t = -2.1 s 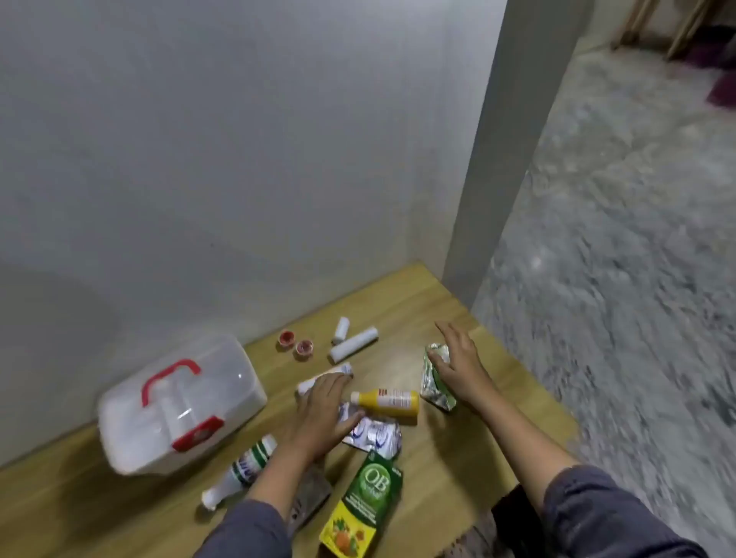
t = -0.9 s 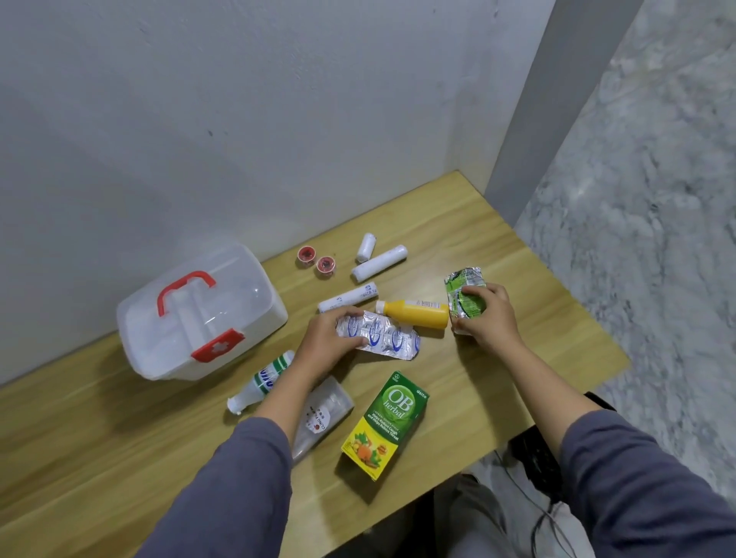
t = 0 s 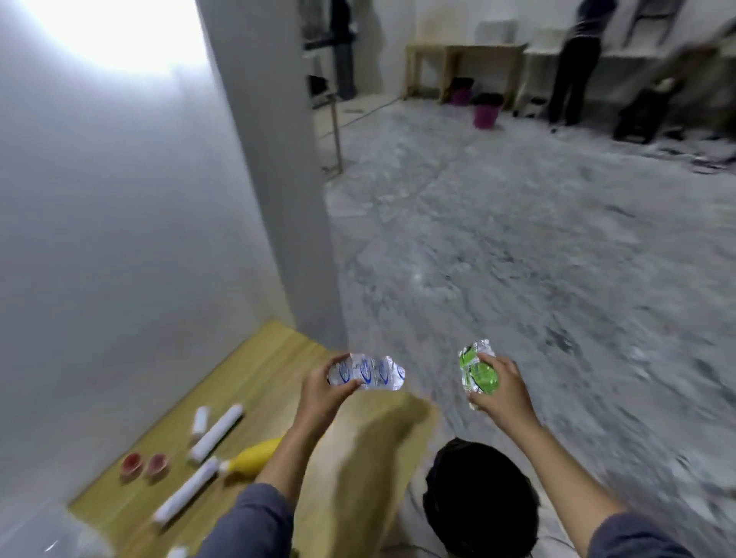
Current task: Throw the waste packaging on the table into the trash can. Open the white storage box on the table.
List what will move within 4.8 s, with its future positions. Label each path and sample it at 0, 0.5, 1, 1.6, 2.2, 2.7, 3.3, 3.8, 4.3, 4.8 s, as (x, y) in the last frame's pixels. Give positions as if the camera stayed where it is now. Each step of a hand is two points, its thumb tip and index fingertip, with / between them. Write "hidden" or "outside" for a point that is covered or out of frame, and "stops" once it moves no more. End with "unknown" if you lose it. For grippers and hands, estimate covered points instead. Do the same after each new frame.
silver and blue blister pack: (367, 372) (507, 429) (485, 478) (493, 458) hidden hidden hidden hidden hidden hidden
green foil packet: (478, 370) (555, 453) (510, 489) hidden hidden hidden hidden hidden hidden hidden
translucent storage box lid with red handle: (46, 541) (46, 541) (46, 541) (46, 541) (46, 541) (46, 541) (46, 541) outside outside outside
left hand: (360, 388)/(350, 360) (492, 435)/(488, 415) (475, 486)/(472, 463) (493, 415)/(485, 379) (295, 352)/(272, 314) outside outside outside outside outside
right hand: (470, 402)/(476, 362) (547, 470)/(555, 445) (504, 504)/(511, 483) (521, 424)/(534, 409) (331, 325)/(337, 300) (30, 522)/(22, 471) outside outside outside outside

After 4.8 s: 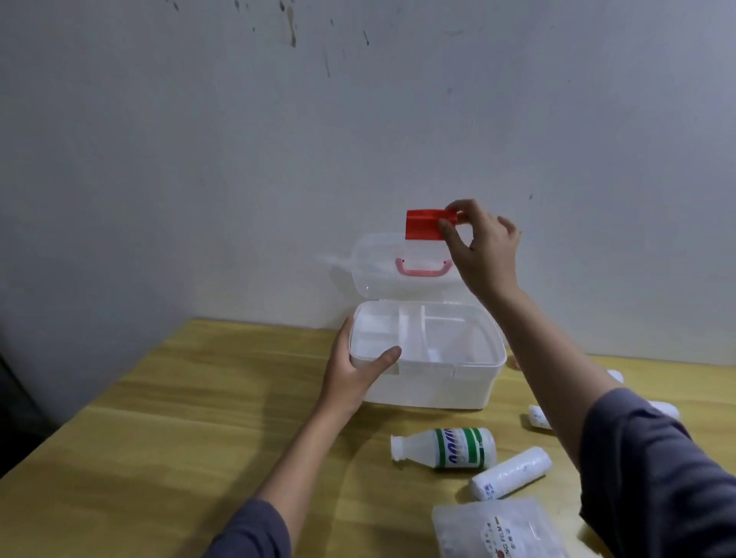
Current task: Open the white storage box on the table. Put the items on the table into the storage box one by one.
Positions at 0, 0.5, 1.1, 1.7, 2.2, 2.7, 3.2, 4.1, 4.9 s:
green and yellow OB Herbal carton: outside outside outside outside outside outside (530, 377) (475, 325) (463, 346)
left hand: (406, 348)/(362, 311) (391, 353)/(358, 317) (408, 367)/(366, 327) (408, 375)/(374, 329) (407, 363)/(353, 331) (398, 357)/(348, 329) (409, 369)/(359, 330) (411, 373)/(376, 321) (411, 371)/(376, 322)
right hand: (445, 218)/(451, 210) (488, 228)/(494, 220) (488, 267)/(488, 264) (499, 282)/(500, 272) (566, 431)/(559, 413) outside (509, 388)/(524, 342) (462, 342)/(455, 299) (465, 354)/(449, 328)

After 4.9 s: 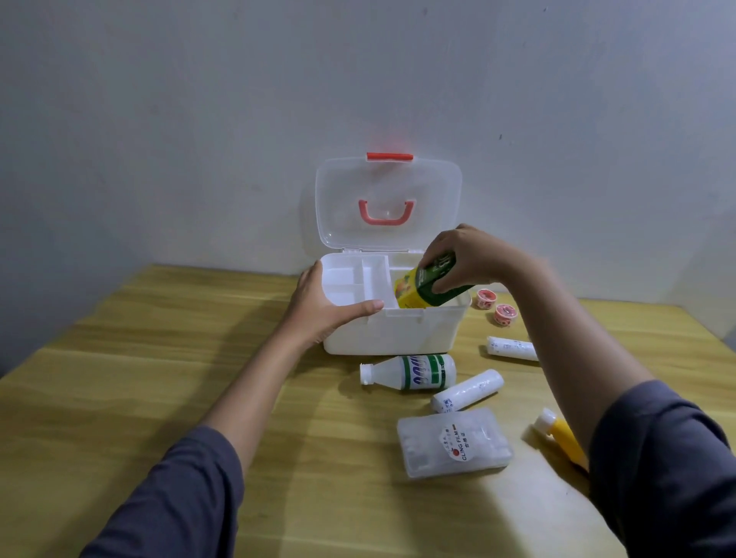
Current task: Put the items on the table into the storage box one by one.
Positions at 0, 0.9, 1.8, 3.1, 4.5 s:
green and yellow OB Herbal carton: (430, 284) (407, 293) (417, 303) (417, 303) hidden
clear flat plastic case with round label: (453, 442) (453, 442) (453, 442) (405, 284) (411, 295)
left hand: (380, 304)/(346, 261) (379, 304)/(346, 263) (380, 300)/(339, 264) (376, 307)/(322, 266) (378, 302)/(331, 268)
right hand: (432, 289)/(417, 266) (408, 306)/(394, 280) (438, 330)/(435, 315) (394, 306)/(390, 276) (409, 352)/(403, 338)

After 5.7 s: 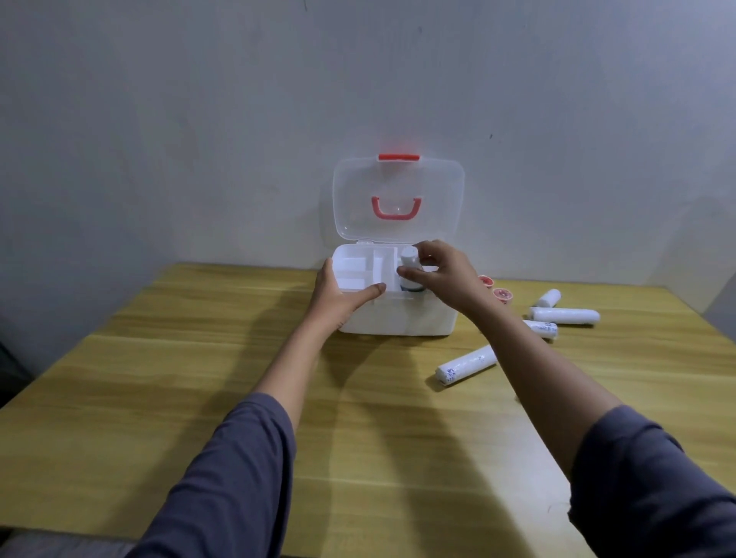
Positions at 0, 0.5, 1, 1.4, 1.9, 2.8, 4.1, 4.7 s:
yellow bottle with white cap: (608, 435) (608, 435) (608, 435) (608, 435) (586, 392) (444, 281) stops
white gauze roll with blue print: (468, 365) (468, 365) (468, 365) (468, 365) (468, 365) (468, 365) (498, 325) (478, 248)
white gauze roll with blue print: (541, 330) (541, 330) (541, 330) (541, 330) (541, 330) (541, 330) (501, 317) (472, 235)
right hand: (399, 268)/(408, 262) (403, 281)/(413, 271) (399, 279)/(405, 258) (496, 316)/(504, 300) (531, 364)/(537, 368) (432, 277)/(438, 264) (497, 327)/(501, 304) (467, 246)/(467, 237)

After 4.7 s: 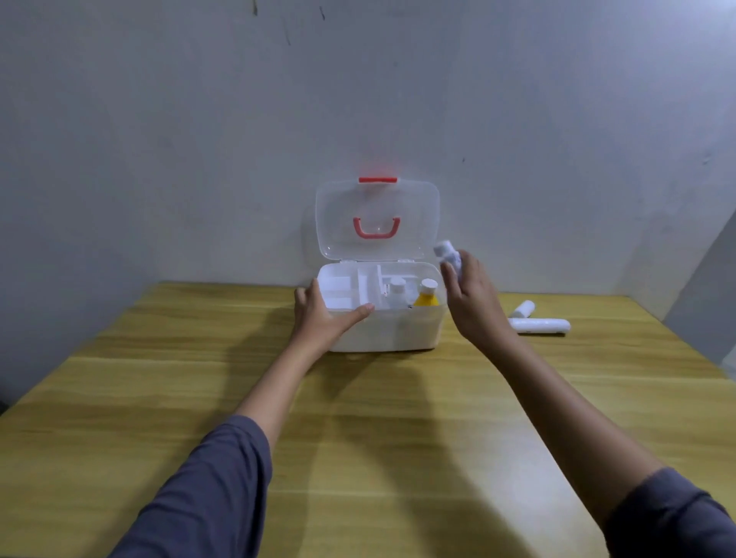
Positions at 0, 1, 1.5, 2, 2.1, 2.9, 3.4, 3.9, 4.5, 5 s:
white gauze roll with blue print: (454, 265) (431, 260) (434, 271) stops
white gauze roll with blue print: (447, 253) (429, 243) (434, 257) (426, 272) stops
long white gauze roll: (538, 327) (538, 327) (538, 327) (538, 327) (538, 327) (500, 320) (489, 355) (493, 381) (493, 372) (494, 364)
short white gauze roll: (523, 309) (523, 309) (523, 309) (523, 309) (523, 309) (507, 307) (496, 334) (494, 350) (485, 352) (490, 333)
right hand: (444, 263)/(445, 255) (420, 257)/(426, 249) (424, 280)/(428, 263) (431, 282)/(424, 269) (441, 273)/(438, 264) (500, 305)/(510, 305) (489, 331)/(496, 334) (475, 342)/(481, 355) (479, 355)/(481, 335) (481, 339)/(477, 319)

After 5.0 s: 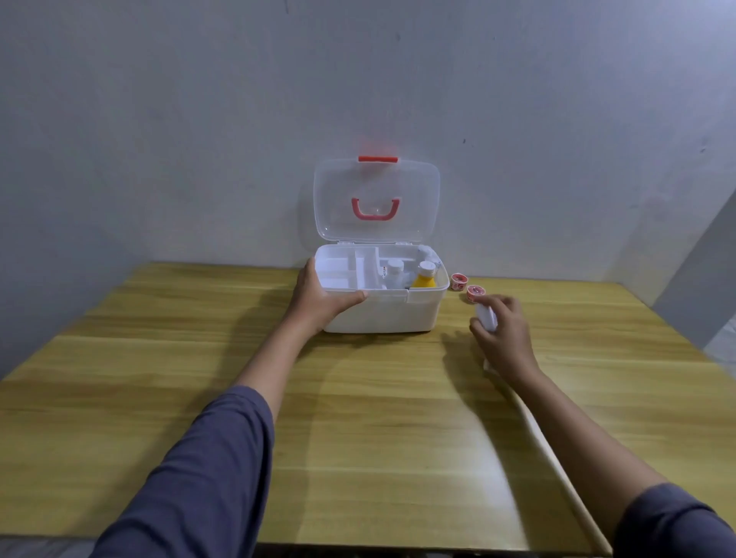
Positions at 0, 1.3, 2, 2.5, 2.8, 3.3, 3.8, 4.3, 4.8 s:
long white gauze roll: (490, 345) (359, 265) (368, 272) stops
short white gauze roll: (486, 315) hidden (348, 279) (348, 279) (348, 279) (348, 279) hidden hidden hidden
pair of small red tape rolls: (467, 288) (467, 288) (467, 288) (467, 288) (461, 279) (451, 219) (337, 247) (333, 256) (330, 257)
right hand: (477, 321)/(474, 301) (351, 264)/(349, 248) (382, 237)/(374, 228) (460, 290)/(469, 273) (452, 283)/(457, 274) (436, 225)/(441, 209) (330, 257)/(334, 247) (331, 262)/(339, 243) (343, 264)/(345, 257)

